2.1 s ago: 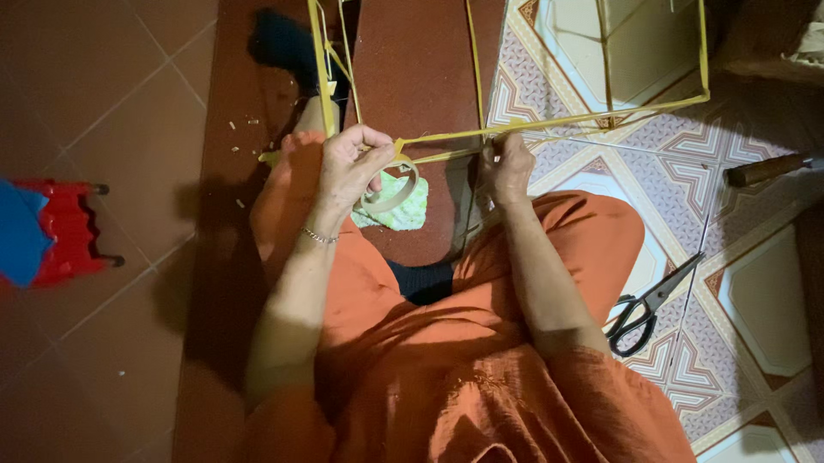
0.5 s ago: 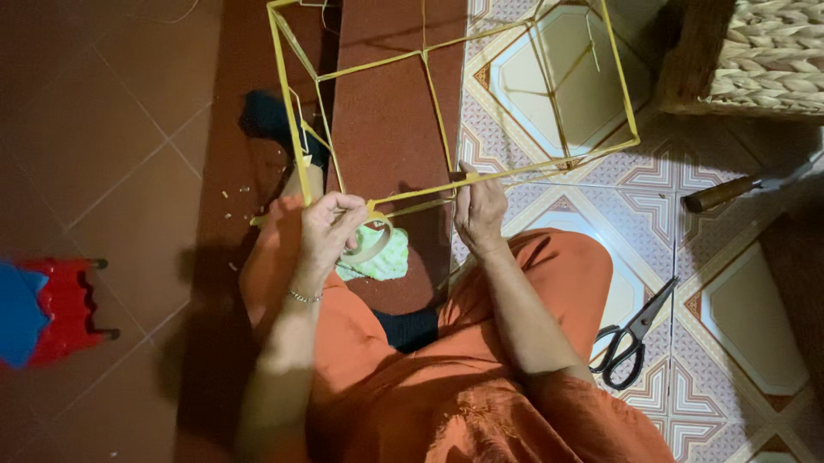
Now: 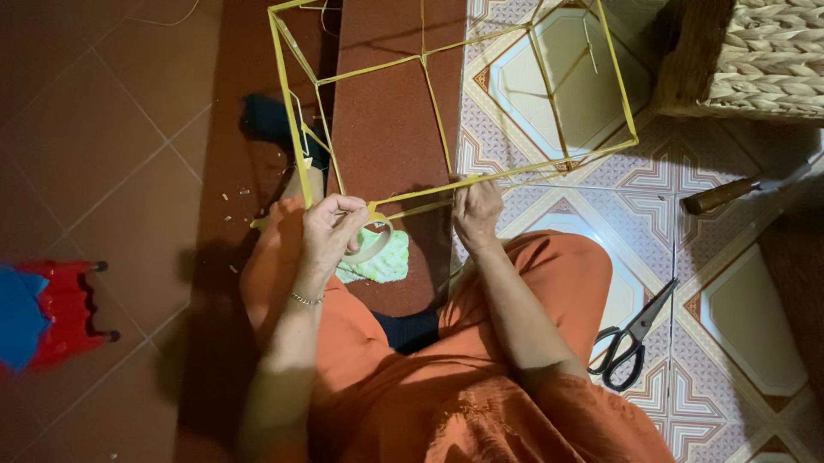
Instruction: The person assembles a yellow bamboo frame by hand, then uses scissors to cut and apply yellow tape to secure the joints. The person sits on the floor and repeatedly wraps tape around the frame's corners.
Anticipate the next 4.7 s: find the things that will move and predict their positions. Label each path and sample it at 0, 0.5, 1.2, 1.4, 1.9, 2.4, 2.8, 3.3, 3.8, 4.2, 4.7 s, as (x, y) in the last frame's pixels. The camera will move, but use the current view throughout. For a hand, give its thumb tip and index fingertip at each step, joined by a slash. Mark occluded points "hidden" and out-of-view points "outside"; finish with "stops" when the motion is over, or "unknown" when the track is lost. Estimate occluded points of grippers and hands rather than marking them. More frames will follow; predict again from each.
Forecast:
yellow bamboo frame: (451, 93) (458, 95) (460, 110) (465, 117) (466, 117) (457, 113) (443, 104) (426, 101) (440, 93) (445, 94) (455, 97)
roll of yellow tape: (366, 238) (371, 234) (370, 236) (371, 236) (382, 216) (336, 169) (366, 313) (372, 270) (332, 276) (328, 281) (265, 289)
left hand: (363, 210)/(362, 209) (370, 207)/(370, 208) (372, 205)/(369, 206) (372, 201)/(369, 201) (376, 174)/(375, 172) (323, 119)/(319, 117) (364, 296)/(353, 294) (390, 232)/(389, 234) (391, 228)/(388, 233) (394, 247)/(391, 248) (241, 250)/(243, 250)
right hand: (461, 184)/(455, 177) (459, 193)/(467, 173) (452, 198)/(469, 185) (461, 203)/(474, 192) (463, 207)/(457, 197) (469, 193)/(463, 191) (457, 186)/(455, 189) (448, 183)/(443, 177) (460, 182)/(442, 176) (417, 206)/(415, 200) (432, 207)/(431, 209)

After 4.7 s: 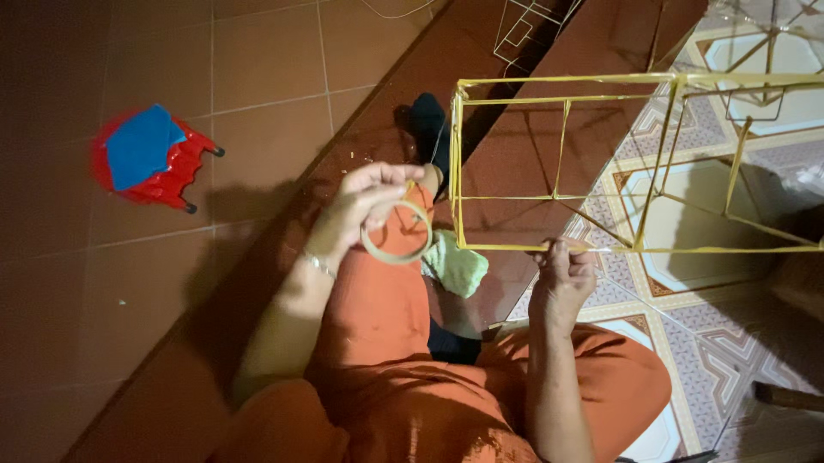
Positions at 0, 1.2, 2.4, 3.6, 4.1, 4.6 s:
roll of yellow tape: (395, 231) (402, 260) (466, 279) (468, 287) (464, 276) (474, 279)
left hand: (398, 190)/(399, 191) (427, 236)/(427, 233) (487, 269)/(488, 267) (486, 267)/(487, 269) (481, 254)/(485, 251) (495, 258)/(497, 259)
right hand: (561, 244)/(559, 245) (570, 248)/(572, 240) (493, 93)/(489, 86) (624, 139)/(617, 137) (682, 155)/(682, 153) (621, 8)/outside

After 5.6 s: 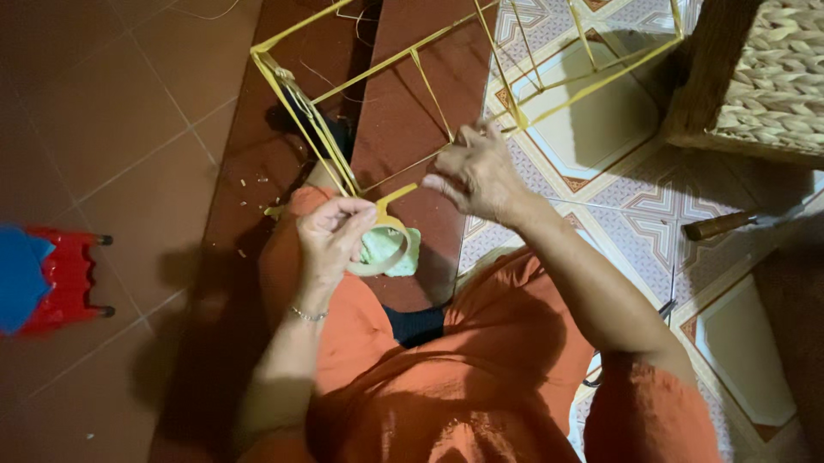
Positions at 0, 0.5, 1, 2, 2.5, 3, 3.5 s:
yellow bamboo frame: (470, 80) (456, 71) (478, 65) (483, 60) (507, 45) (493, 71) (456, 85)
roll of yellow tape: (377, 246) (370, 216) (361, 207) (357, 210) (357, 217) (345, 210) (324, 196)
left hand: (369, 212)/(371, 210) (357, 176)/(360, 176) (343, 167)/(344, 165) (344, 168)/(345, 167) (349, 169)/(349, 166) (343, 159)/(342, 159) (312, 142)/(314, 141)
right hand: (425, 184)/(446, 175) (447, 136)/(478, 123) (441, 136)/(482, 125) (527, 98)/(544, 96) (536, 104)/(556, 104) (556, 89)/(564, 62) (573, 58)/(585, 47)

